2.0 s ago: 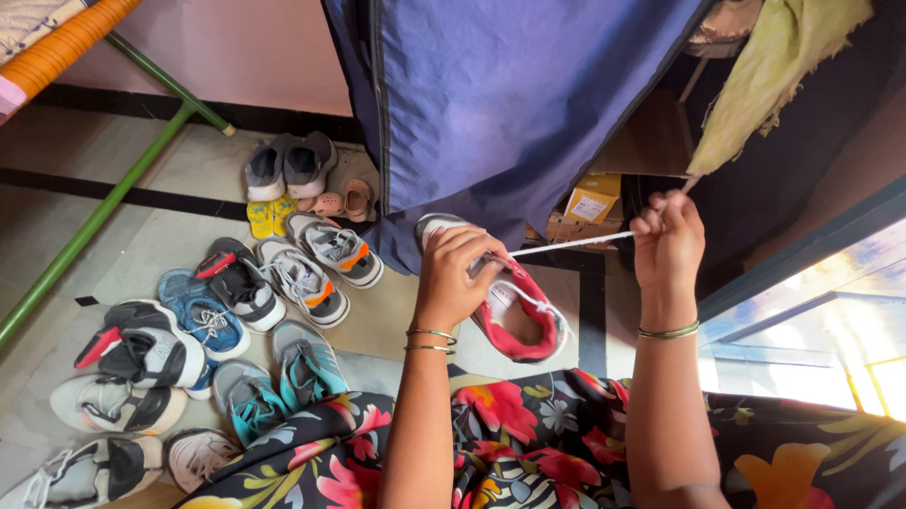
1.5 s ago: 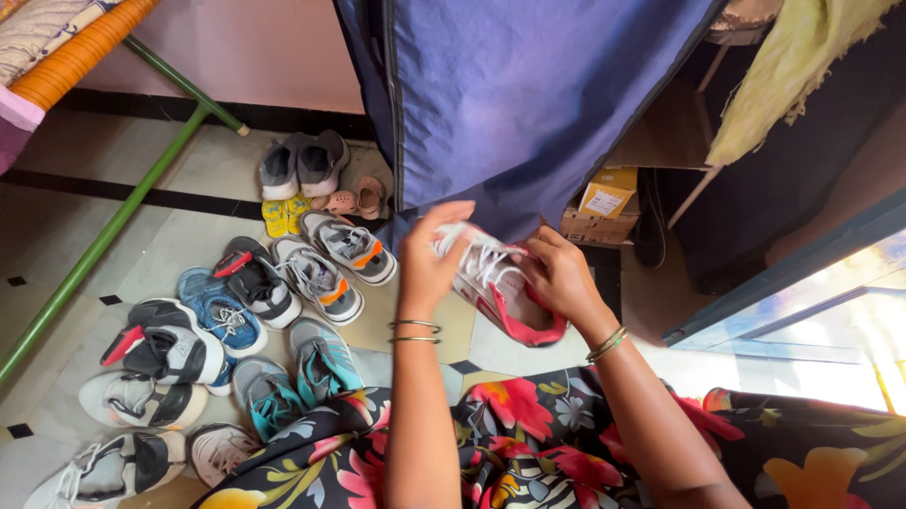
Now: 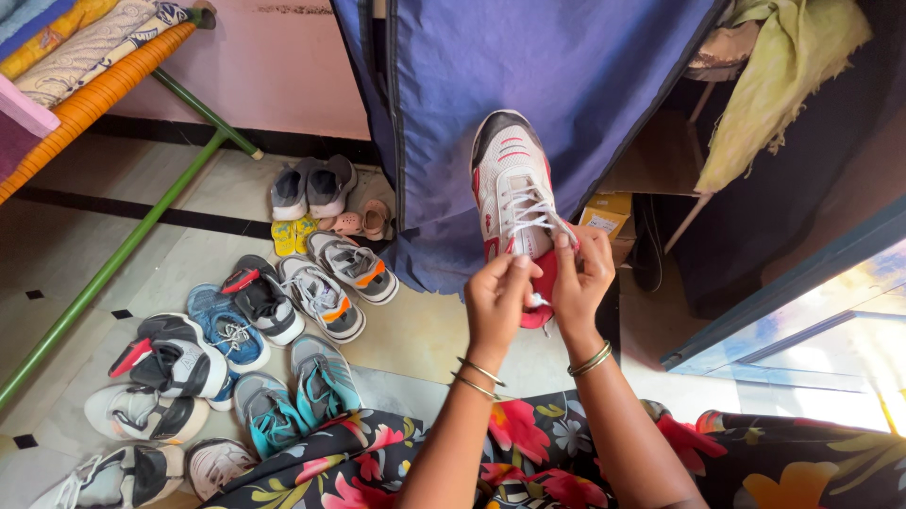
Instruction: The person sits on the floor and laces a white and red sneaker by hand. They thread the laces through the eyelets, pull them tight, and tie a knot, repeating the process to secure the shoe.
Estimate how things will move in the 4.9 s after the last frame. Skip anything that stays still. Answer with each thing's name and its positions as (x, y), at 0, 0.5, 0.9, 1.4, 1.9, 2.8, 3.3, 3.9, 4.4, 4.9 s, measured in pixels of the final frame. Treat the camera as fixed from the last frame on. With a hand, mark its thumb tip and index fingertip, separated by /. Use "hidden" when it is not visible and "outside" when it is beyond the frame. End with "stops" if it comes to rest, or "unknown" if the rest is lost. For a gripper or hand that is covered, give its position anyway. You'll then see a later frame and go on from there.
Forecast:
white and red sneaker: (517, 209) (533, 217) (523, 229) (492, 276) (506, 335) (515, 252) (524, 257) (534, 272) (530, 282) (512, 301)
white shoelace: (528, 219) (549, 227) (522, 231) (488, 269) (504, 321) (518, 250) (520, 244) (521, 262) (513, 259) (501, 267)
left hand: (524, 258)/(537, 273) (488, 305)/(496, 317) (466, 261)/(475, 271) (431, 245)/(442, 262) (502, 350)/(484, 338) (488, 256)/(485, 269) (480, 254)/(485, 266) (499, 265)/(500, 276) (477, 242)/(485, 251) (476, 249)/(472, 238)
right hand: (560, 236)/(560, 226) (583, 236)/(575, 232) (558, 242)/(558, 234) (521, 276)/(521, 269) (552, 341)/(535, 319) (617, 221)/(607, 208) (543, 249)/(546, 241) (532, 265)/(529, 261) (535, 257)/(537, 254) (518, 269)/(520, 267)

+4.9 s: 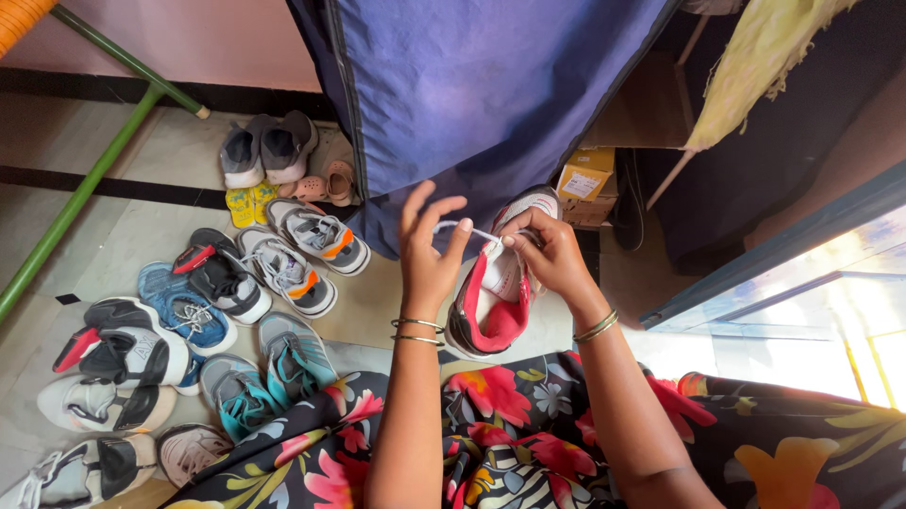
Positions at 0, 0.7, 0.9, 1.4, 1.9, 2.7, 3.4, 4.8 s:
white and red sneaker: (501, 271) (543, 208) (523, 215) (448, 210) (440, 200) (441, 190) (423, 172) (421, 170)
white shoelace: (490, 236) (473, 231) (476, 248) (455, 251) (463, 227) (441, 234) (435, 219) (443, 215)
left hand: (462, 218)/(457, 205) (454, 230)/(483, 237) (458, 232)/(470, 233) (447, 228)/(462, 229) (397, 229)/(414, 215) (399, 219)/(418, 207) (396, 223)/(415, 189) (386, 227)/(418, 188)
right hand: (507, 237)/(509, 235) (503, 241)/(497, 235) (506, 243)/(500, 237) (470, 257)/(468, 249) (500, 254)/(497, 241) (475, 307)/(478, 297) (491, 305)/(494, 297) (549, 268)/(535, 255)

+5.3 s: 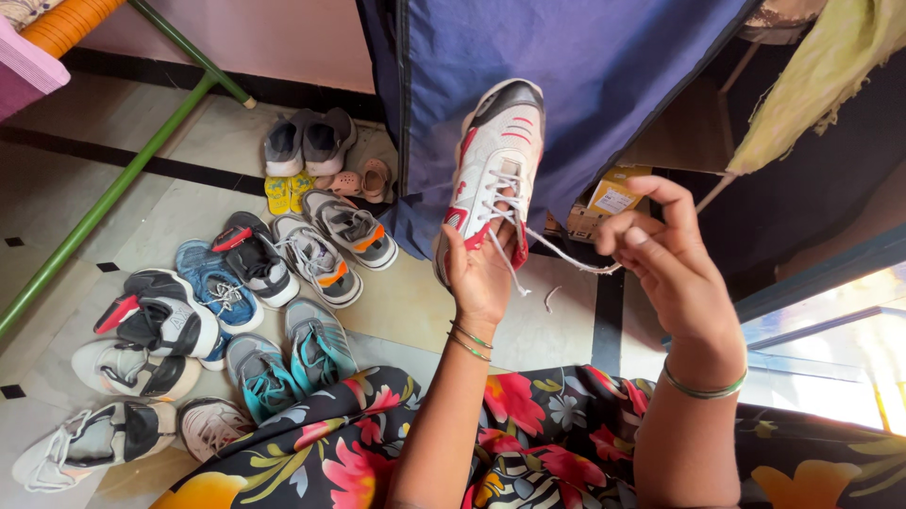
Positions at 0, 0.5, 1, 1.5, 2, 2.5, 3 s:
white and red sneaker: (493, 181) (523, 223) (528, 229) (528, 230) (529, 232) (530, 240) (530, 240)
white shoelace: (512, 215) (551, 233) (551, 239) (548, 243) (550, 246) (555, 251) (554, 252)
left hand: (443, 225)/(488, 190) (490, 227)/(529, 221) (494, 231)/(535, 236) (493, 231)/(530, 229) (497, 231)/(539, 251) (504, 236)/(547, 243) (507, 235)/(545, 250)
right hand: (635, 228)/(628, 192) (558, 221)/(567, 220) (548, 239)/(546, 227) (539, 245)/(544, 232) (543, 247)/(539, 235) (546, 248)/(549, 234) (540, 253)/(547, 240)

